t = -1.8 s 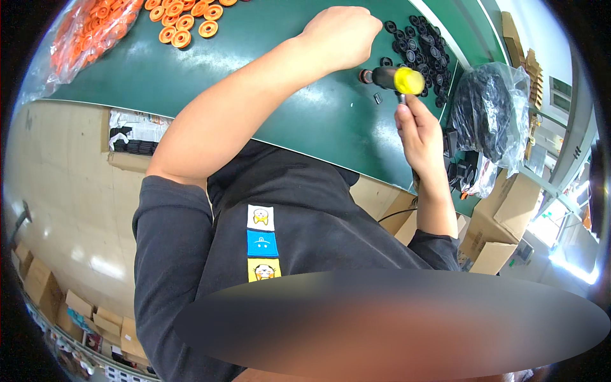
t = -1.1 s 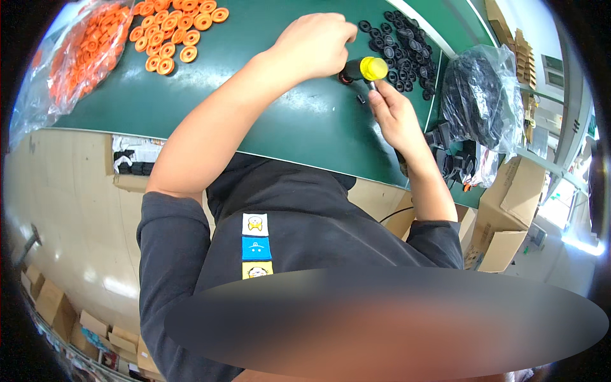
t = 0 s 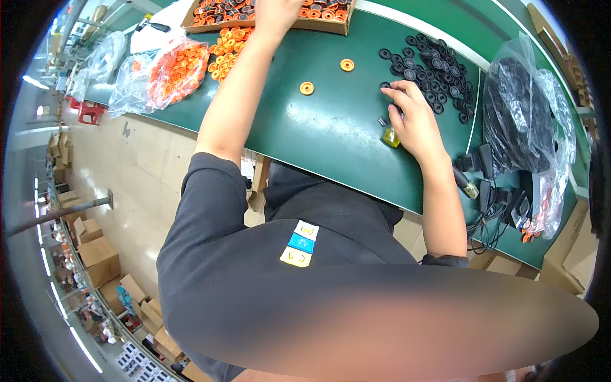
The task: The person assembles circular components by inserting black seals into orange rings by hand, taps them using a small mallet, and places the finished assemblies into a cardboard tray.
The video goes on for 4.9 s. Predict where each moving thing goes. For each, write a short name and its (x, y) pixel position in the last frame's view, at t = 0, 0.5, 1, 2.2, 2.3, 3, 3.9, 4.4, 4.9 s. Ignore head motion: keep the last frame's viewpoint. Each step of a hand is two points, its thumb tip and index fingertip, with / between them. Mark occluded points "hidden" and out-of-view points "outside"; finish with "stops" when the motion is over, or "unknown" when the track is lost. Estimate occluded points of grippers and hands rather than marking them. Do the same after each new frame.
small yellow-faced mallet: (392, 134) (392, 134) (392, 134) (392, 134) (392, 134) (392, 134) (392, 134) (392, 134) (411, 130)
orange ring: (347, 65) (366, 66) (376, 70) (385, 87) (385, 87) (386, 89) (388, 80) (392, 88) (382, 96)
left hand: outside (367, 72)/(370, 62) (375, 72)/(386, 66) (379, 92)/(394, 84) (379, 92)/(394, 84) (381, 92)/(393, 84) (382, 85)/(389, 77) (387, 91)/(391, 84) (377, 97)/(379, 90)
right hand: (394, 107)/(386, 93) (395, 101)/(393, 86) (399, 90)/(394, 78) (385, 97)/(392, 79) (384, 98)/(391, 79) (384, 101)/(393, 86) (387, 93)/(389, 80) (391, 95)/(391, 88) (428, 137)/(435, 128)

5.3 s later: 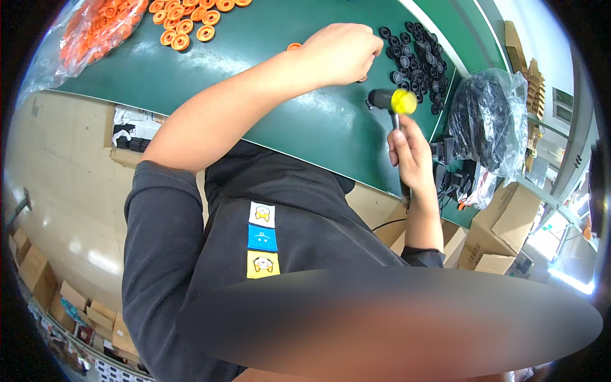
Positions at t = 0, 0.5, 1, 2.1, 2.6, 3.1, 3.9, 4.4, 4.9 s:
small yellow-faced mallet: (393, 105) (398, 76) (383, 78) (382, 118) (378, 122) stops
orange ring: (362, 78) (360, 74) (360, 74) (363, 68) (371, 36) hidden hidden hidden hidden
black seal: (362, 78) (361, 74) (361, 74) (363, 68) (370, 35) hidden hidden hidden hidden
orange ring: (294, 47) (294, 47) (294, 47) (294, 47) (294, 47) (294, 47) (384, 74) (384, 77) (381, 79)
left hand: (367, 57)/(370, 54) (360, 32)/(361, 31) (360, 31)/(361, 29) (357, 76)/(363, 64) (364, 40)/(369, 31) (313, 4)/outside (380, 74)/(388, 69) (379, 79)/(386, 71) (375, 80)/(384, 72)
right hand: (393, 132)/(390, 116) (394, 105)/(391, 84) (389, 105)/(385, 85) (392, 136)/(399, 121) (382, 83)/(386, 72) (371, 92)/(377, 80) (381, 87)/(391, 74) (383, 89)/(397, 72) (383, 90)/(397, 75)

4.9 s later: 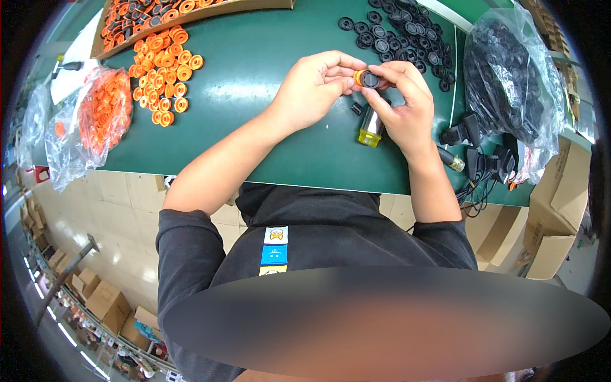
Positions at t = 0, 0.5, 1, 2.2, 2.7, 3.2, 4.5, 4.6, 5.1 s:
small yellow-faced mallet: (372, 125) (372, 125) (372, 125) (372, 125) (384, 117) (383, 91) (372, 88) (386, 87) (372, 81)
orange ring: (360, 77) (362, 80) (359, 81) (368, 79) (373, 76) (378, 74) stops
left hand: (354, 81)/(363, 67) (352, 81)/(362, 71) (354, 81)/(359, 68) (363, 82)/(369, 70) (344, 80)/(345, 71) (348, 60)/(353, 55) (344, 48)/(346, 33) (344, 48)/(346, 33) (351, 84)/(355, 66)
right hand: (366, 88)/(372, 68) (363, 93)/(370, 72) (363, 93)/(369, 72) (368, 86)/(369, 78) (400, 121)/(403, 106) (391, 113)/(380, 104) (385, 106)/(371, 102) (395, 104)/(378, 99) (381, 103)/(371, 93)

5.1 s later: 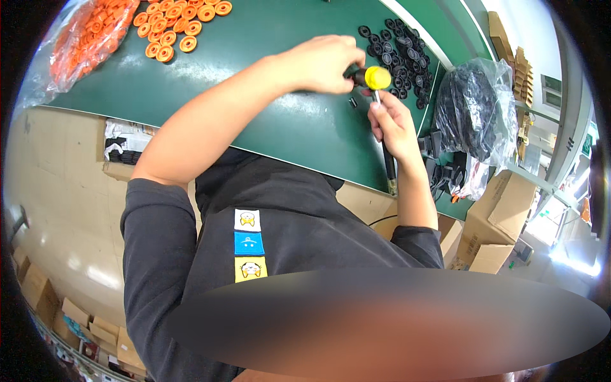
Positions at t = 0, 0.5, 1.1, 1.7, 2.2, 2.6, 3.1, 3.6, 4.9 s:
small yellow-faced mallet: (372, 83) (364, 106) (368, 118) stops
orange ring: (356, 83) (356, 83) (329, 58) hidden hidden hidden hidden hidden hidden
black seal: (356, 83) (356, 83) (329, 58) hidden hidden hidden hidden hidden hidden
orange ring: hidden hidden hidden outside (320, 20) (370, 67) (370, 68) (373, 73) (370, 77)
black seal: (381, 82) (381, 82) (381, 82) (376, 89) (372, 93) (393, 83) (378, 71) (374, 75) (368, 77)
left hand: (349, 81)/(356, 67) (349, 81)/(365, 71) (343, 67)/(344, 60) outside (317, 25)/(318, 10) (360, 71)/(368, 60) (364, 73)/(371, 61) (361, 77)/(369, 66) (354, 72)/(361, 64)
right hand: (371, 103)/(361, 94) (372, 125)/(373, 113) (376, 111)/(381, 94) (372, 97)/(370, 85) (372, 99)/(372, 88) (390, 86)/(393, 71) (369, 78)/(382, 59) (369, 84)/(380, 64) (363, 86)/(374, 71)

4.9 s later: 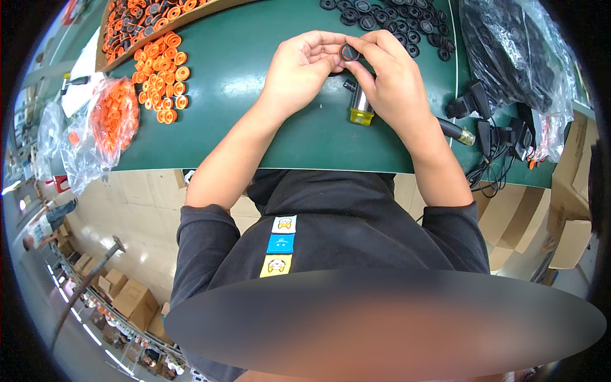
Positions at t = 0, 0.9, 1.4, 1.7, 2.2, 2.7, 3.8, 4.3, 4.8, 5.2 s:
small yellow-faced mallet: (363, 104) (363, 104) (363, 104) (363, 104) (367, 98) (371, 95) (338, 68) (345, 76) (354, 51) (375, 69)
orange ring: (348, 53) (350, 44) (347, 48) (344, 46) (342, 60) (327, 75) (327, 75) (327, 75) (327, 75) (329, 69)
black seal: (349, 53) (350, 47) (347, 49) (344, 46) (342, 60) (326, 75) (326, 75) (326, 75) (326, 75) (328, 69)
left hand: (338, 53)/(346, 39) (343, 52)/(348, 35) (345, 51)/(346, 38) (341, 42)/(341, 33) (343, 51)/(343, 46) (330, 52)/(334, 45) (329, 37)/(334, 27) (323, 36)/(327, 21) (319, 34)/(320, 20) (337, 79)/(334, 56)
right hand: (351, 64)/(351, 43) (352, 55)/(352, 39) (351, 52)/(349, 42) (386, 44)/(374, 36) (410, 104)/(410, 89) (399, 122)/(391, 107) (370, 90)/(357, 83) (372, 100)/(358, 93) (376, 81)/(359, 73) (389, 92)/(383, 75)

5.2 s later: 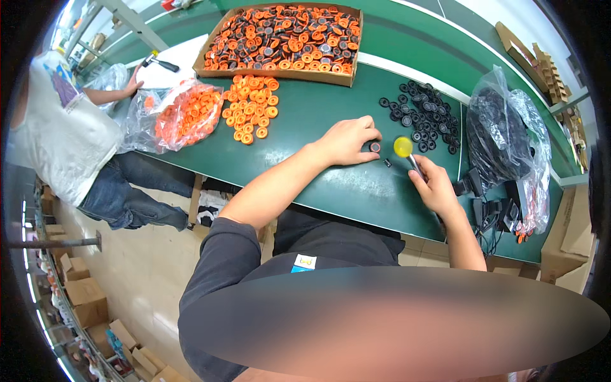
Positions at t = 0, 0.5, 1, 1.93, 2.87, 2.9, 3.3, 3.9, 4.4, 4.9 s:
small yellow-faced mallet: (405, 151) (395, 161) stops
orange ring: (374, 146) (356, 106) (403, 139) (368, 89) hidden hidden hidden hidden hidden hidden
black seal: (374, 146) (356, 106) (403, 139) (368, 89) hidden hidden hidden hidden hidden hidden
handful of orange rings: hidden hidden (255, 91) (255, 91) (286, 87) (289, 89) (316, 102) (320, 121) (290, 124) (290, 124)
left hand: (376, 157)/(378, 140) (363, 114)/(365, 95) (402, 150)/(405, 135) (368, 100)/(369, 83) (298, 94)/(293, 83) (301, 96)/(298, 85) (329, 116)/(328, 104) (330, 121)/(327, 103) (352, 117)/(349, 113) (394, 129)/(396, 123)
right hand: (411, 171)/(408, 158) (385, 167)/(385, 144) (407, 145)/(401, 139) (396, 149)/(388, 141) (403, 146)/(402, 140) (404, 144)/(404, 137) (406, 131)/(404, 117) (410, 125)/(409, 110) (405, 135)/(399, 119) (408, 132)/(409, 115)

